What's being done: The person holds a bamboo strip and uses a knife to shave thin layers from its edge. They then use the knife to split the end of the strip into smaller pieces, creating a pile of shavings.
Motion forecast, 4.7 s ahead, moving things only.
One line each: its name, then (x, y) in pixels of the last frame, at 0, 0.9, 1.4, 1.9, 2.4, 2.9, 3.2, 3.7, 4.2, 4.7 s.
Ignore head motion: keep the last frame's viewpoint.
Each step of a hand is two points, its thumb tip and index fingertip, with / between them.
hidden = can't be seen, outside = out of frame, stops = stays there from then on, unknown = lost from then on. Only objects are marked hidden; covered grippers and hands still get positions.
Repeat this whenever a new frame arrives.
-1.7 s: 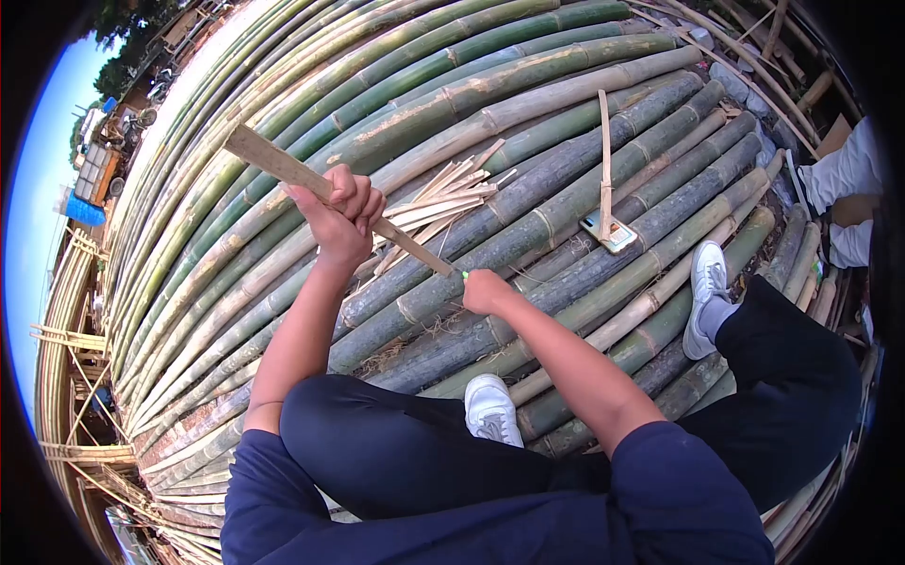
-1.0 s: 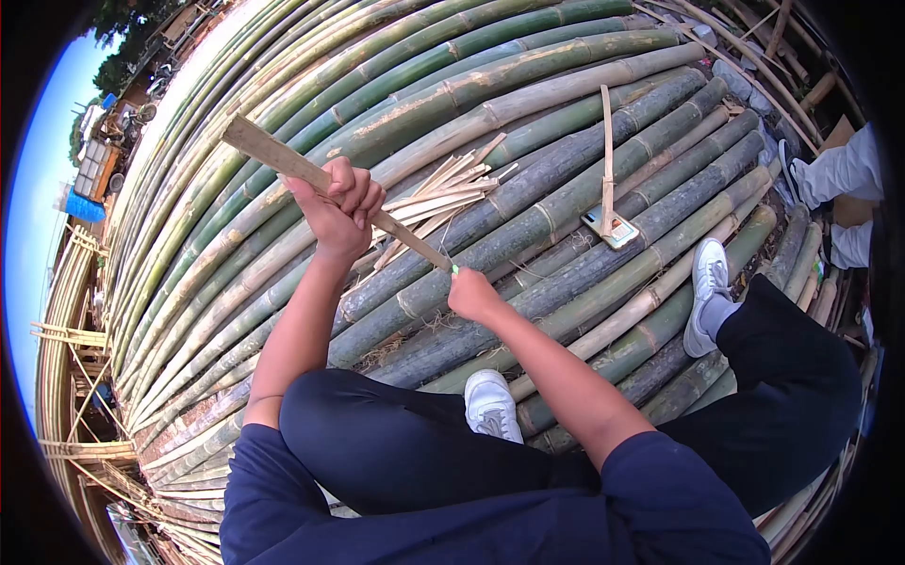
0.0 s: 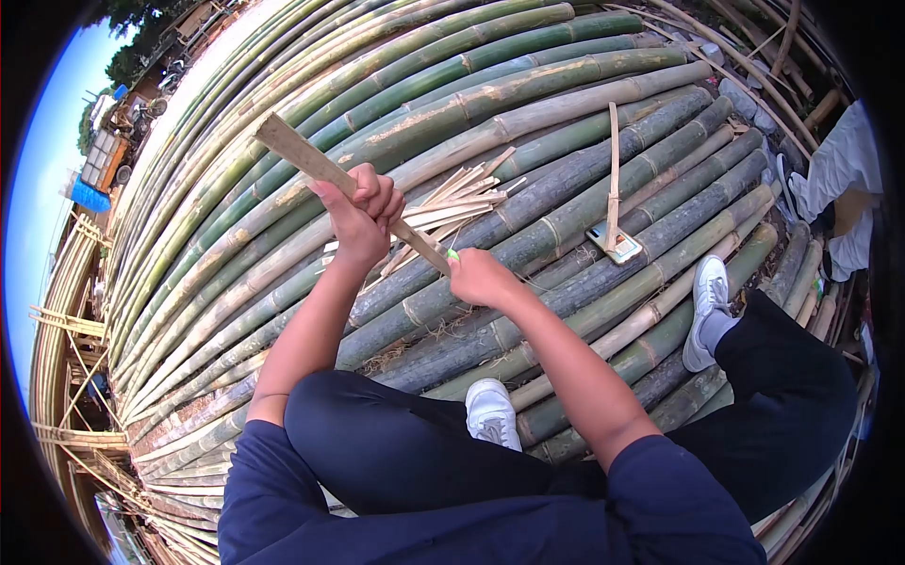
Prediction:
green-handled knife: (451, 254) (457, 248) (442, 240) (448, 259) (462, 274) (473, 285) (441, 255) (454, 267) (449, 262) (448, 262)
right hand: (449, 258)/(455, 272) (460, 256)/(464, 277) (444, 245)/(453, 269) (446, 265)/(454, 279) (460, 280)/(467, 294) (470, 285)/(480, 297) (439, 263)/(446, 272) (450, 274)/(459, 289) (445, 265)/(448, 287) (445, 266)/(451, 279)

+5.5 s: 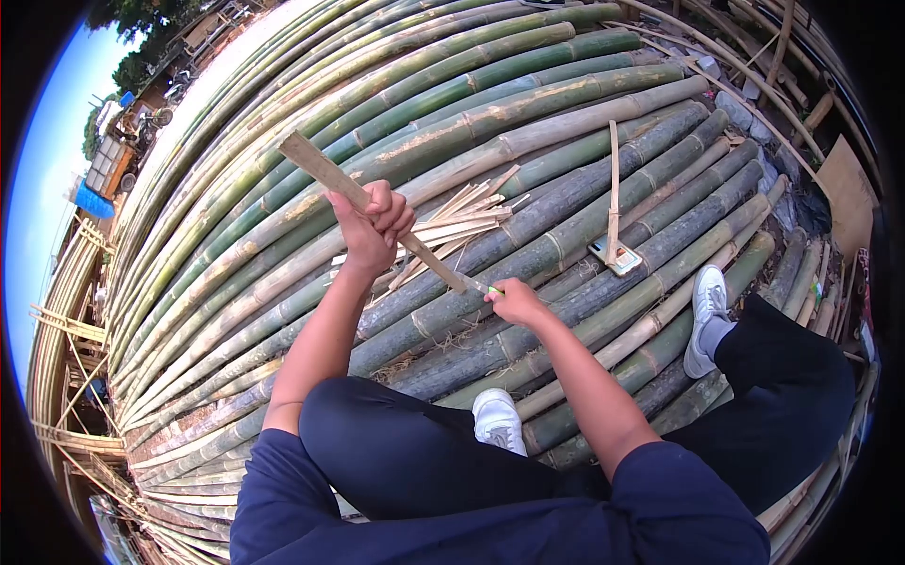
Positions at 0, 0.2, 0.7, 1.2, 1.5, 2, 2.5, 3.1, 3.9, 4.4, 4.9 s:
green-handled knife: (491, 291) (478, 271) (441, 256) (474, 281) (470, 288) (460, 281) (460, 264) (453, 270) (454, 276) (445, 270) (455, 265)
left hand: (319, 190)/(370, 217) (328, 191)/(378, 219) (367, 178)/(379, 222) (393, 169)/(391, 211) (388, 167)/(388, 210) (373, 161)/(382, 200) (381, 161)/(387, 198) (377, 160)/(381, 201) (369, 160)/(375, 198) (348, 156)/(360, 193) (365, 161)/(372, 200)
right hand: (491, 293)/(493, 303) (473, 269)/(477, 284) (441, 260)/(452, 278) (477, 290)/(487, 303) (469, 286)/(474, 301) (458, 281)/(464, 294) (459, 264)/(467, 283) (450, 272)/(456, 287) (454, 280)/(459, 295) (445, 269)/(448, 283) (455, 269)/(466, 285)

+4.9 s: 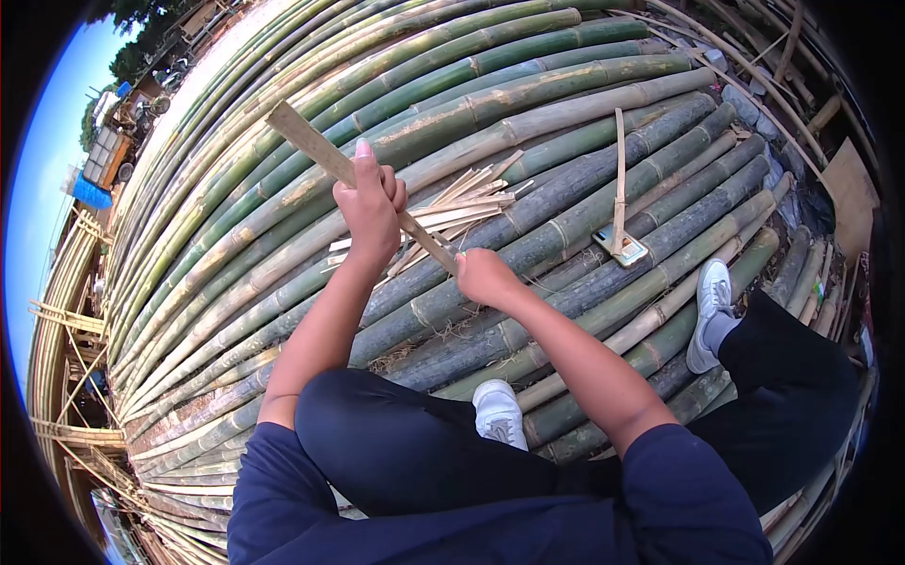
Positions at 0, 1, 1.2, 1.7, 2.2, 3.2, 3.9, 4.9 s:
green-handled knife: (457, 253) (458, 264) (474, 271) (454, 237) (447, 239) (471, 277) (469, 277) (473, 263)
right hand: (457, 256)/(468, 274) (456, 264)/(466, 279) (476, 271)/(488, 293) (454, 244)/(464, 261) (447, 245)/(457, 259) (470, 280)/(475, 287) (468, 281)/(472, 290) (474, 278)/(482, 289)

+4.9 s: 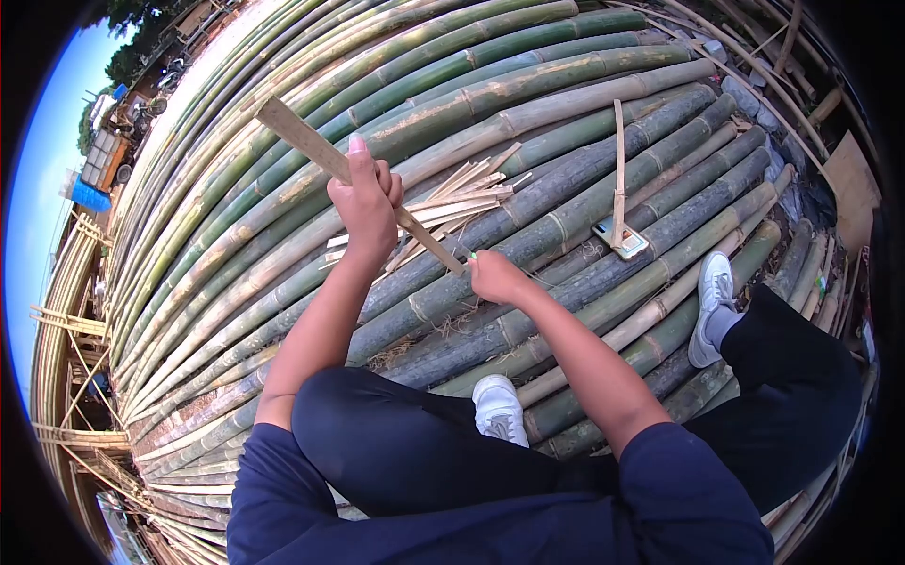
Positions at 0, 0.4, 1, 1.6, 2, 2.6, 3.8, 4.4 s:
green-handled knife: (471, 257) (477, 256) (478, 284) (454, 235) (453, 234) (460, 262) (462, 237) (458, 249)
left hand: (356, 138)/(364, 179) (359, 139)/(367, 181) (375, 138)/(378, 182) (383, 139)/(386, 183) (382, 141)/(385, 183) (360, 138)/(368, 180) (359, 137)/(367, 178) (384, 144)/(384, 188)
right hand: (472, 273)/(480, 284) (475, 269)/(483, 286) (472, 283)/(484, 296) (455, 251)/(460, 266) (454, 241)/(460, 262) (457, 266)/(463, 284) (461, 244)/(470, 259) (457, 256)/(468, 273)

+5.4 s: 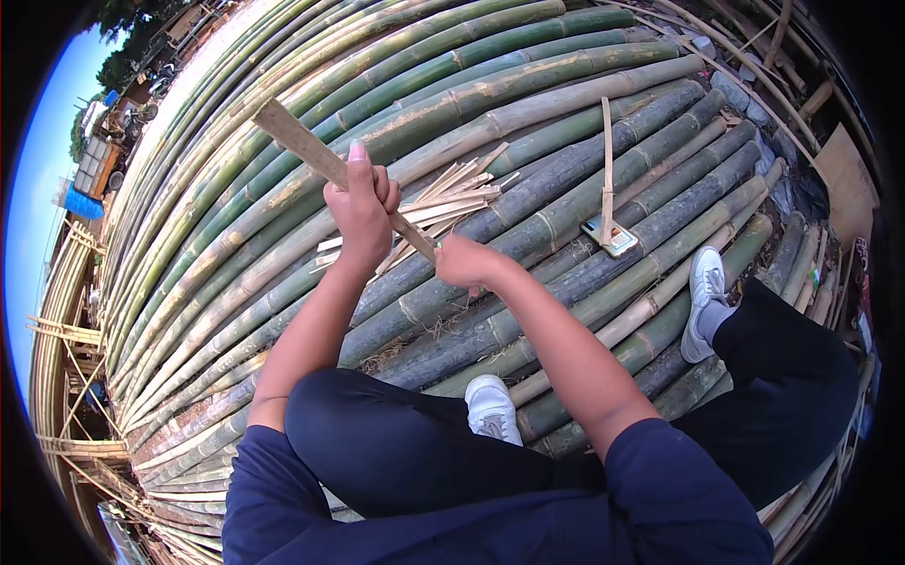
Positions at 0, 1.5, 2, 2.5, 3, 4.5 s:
long flat bamboo strip: (356, 188) (352, 187) (353, 188) (354, 187) (360, 184) (410, 228)
green-handled knife: (437, 247) (441, 255) (451, 274) (463, 271) (466, 261) (446, 324)
left hand: (356, 146)/(362, 186) (339, 141)/(351, 182) (337, 141)/(349, 182) (342, 140)/(350, 180) (359, 142)/(361, 180) (424, 200)/(419, 232)
right hand: (435, 257)/(447, 276) (441, 258)/(452, 280) (445, 277)/(454, 289) (460, 273)/(469, 288) (469, 270)/(475, 286) (446, 325)/(459, 336)

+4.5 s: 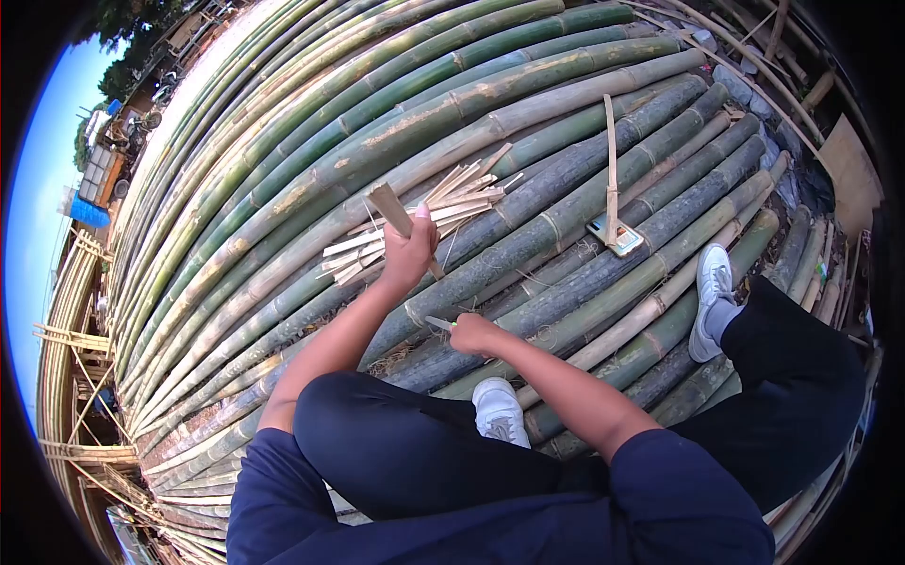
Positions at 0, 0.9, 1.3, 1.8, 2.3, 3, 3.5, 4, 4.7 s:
long flat bamboo strip: (412, 233) (327, 158) (460, 73) (465, 163) (389, 202) (428, 226) (435, 204) (451, 200) (392, 234)
green-handled knife: (451, 328) (466, 246) (529, 183) (516, 213) (481, 220) (495, 214) (498, 218) (474, 227) (517, 200)
left hand: (425, 205)/(421, 237) (228, 49)/(252, 73) (444, 136)/(430, 24) (460, 222)/(507, 209) (373, 141)/(379, 118) (410, 166)/(414, 155) (425, 155)/(427, 140) (446, 160)/(450, 148) (337, 134)/(374, 130)
right hand: (451, 328)/(465, 340) (453, 278)/(467, 273) (497, 198)/(512, 216) (485, 203)/(484, 241) (481, 225)/(487, 269) (477, 222)/(478, 239) (476, 222)/(497, 238) (454, 235)/(457, 238) (489, 202)/(495, 210)

